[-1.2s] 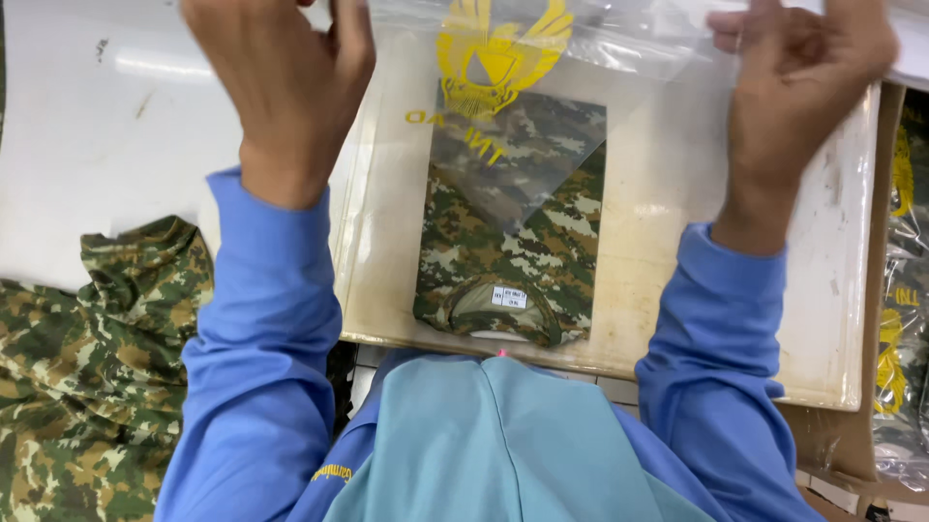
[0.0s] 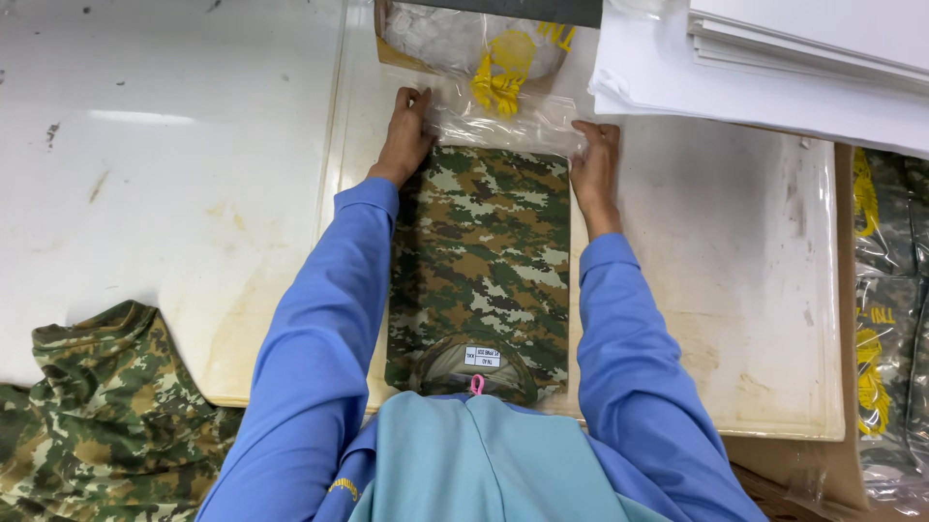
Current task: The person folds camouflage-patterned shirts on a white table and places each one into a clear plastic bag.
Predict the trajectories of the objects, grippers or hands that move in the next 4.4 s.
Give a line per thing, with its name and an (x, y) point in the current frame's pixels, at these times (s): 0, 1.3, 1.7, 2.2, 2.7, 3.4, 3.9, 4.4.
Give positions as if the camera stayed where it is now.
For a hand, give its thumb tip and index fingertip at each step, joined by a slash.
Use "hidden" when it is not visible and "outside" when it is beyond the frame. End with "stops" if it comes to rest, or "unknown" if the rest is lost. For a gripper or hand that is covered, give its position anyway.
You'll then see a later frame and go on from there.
folded camouflage shirt: (480, 270) (480, 270) (462, 288) (493, 292) (484, 292) stops
clear plastic bag with yellow emblem: (504, 84) (501, 120) (500, 113) (506, 119) (499, 125) (480, 118) (486, 141) (491, 232)
left hand: (427, 144)/(432, 98) (375, 179)/(351, 155) (387, 198)/(389, 180) (418, 192)/(406, 195) (417, 208)/(410, 204) (393, 208)/(377, 187) (411, 269)/(405, 248) (399, 373)/(400, 351)
right hand: (579, 164)/(576, 132) (517, 230)/(517, 209) (429, 180)/(432, 178) (416, 194)/(420, 195) (428, 227)/(426, 226) (560, 203)/(585, 188) (568, 264)/(574, 251) (561, 377)/(562, 358)

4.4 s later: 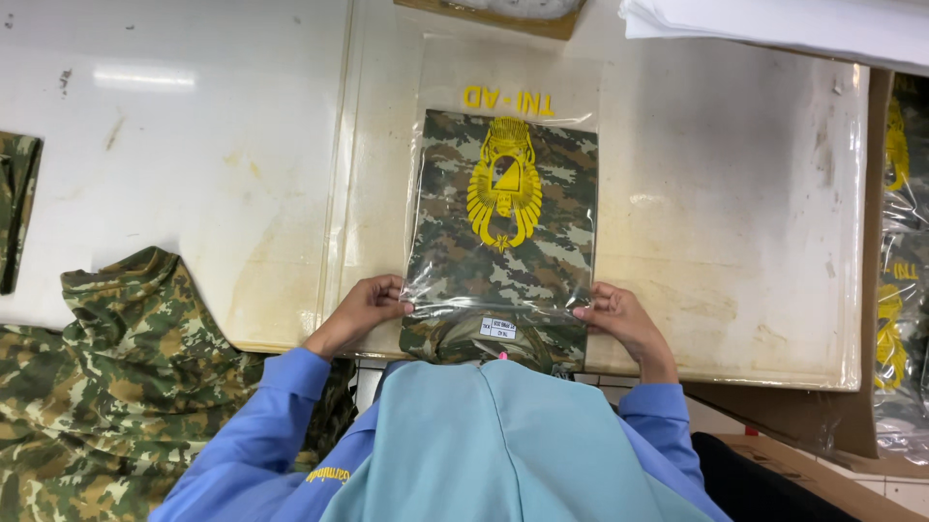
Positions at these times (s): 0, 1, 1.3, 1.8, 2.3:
folded camouflage shirt: (502, 239) (515, 178) (513, 180) (548, 188) (509, 204)
clear plastic bag with yellow emblem: (505, 177) (514, 193) (512, 193) (546, 205) (508, 221)
left hand: (413, 319)/(413, 299) (416, 313)/(421, 298) (405, 353)/(423, 300) (515, 319)/(521, 261) (446, 267)/(447, 250)
right hand: (574, 320)/(575, 303) (594, 322)/(596, 309) (590, 359)/(597, 307) (562, 295)/(581, 224) (451, 358)/(450, 308)

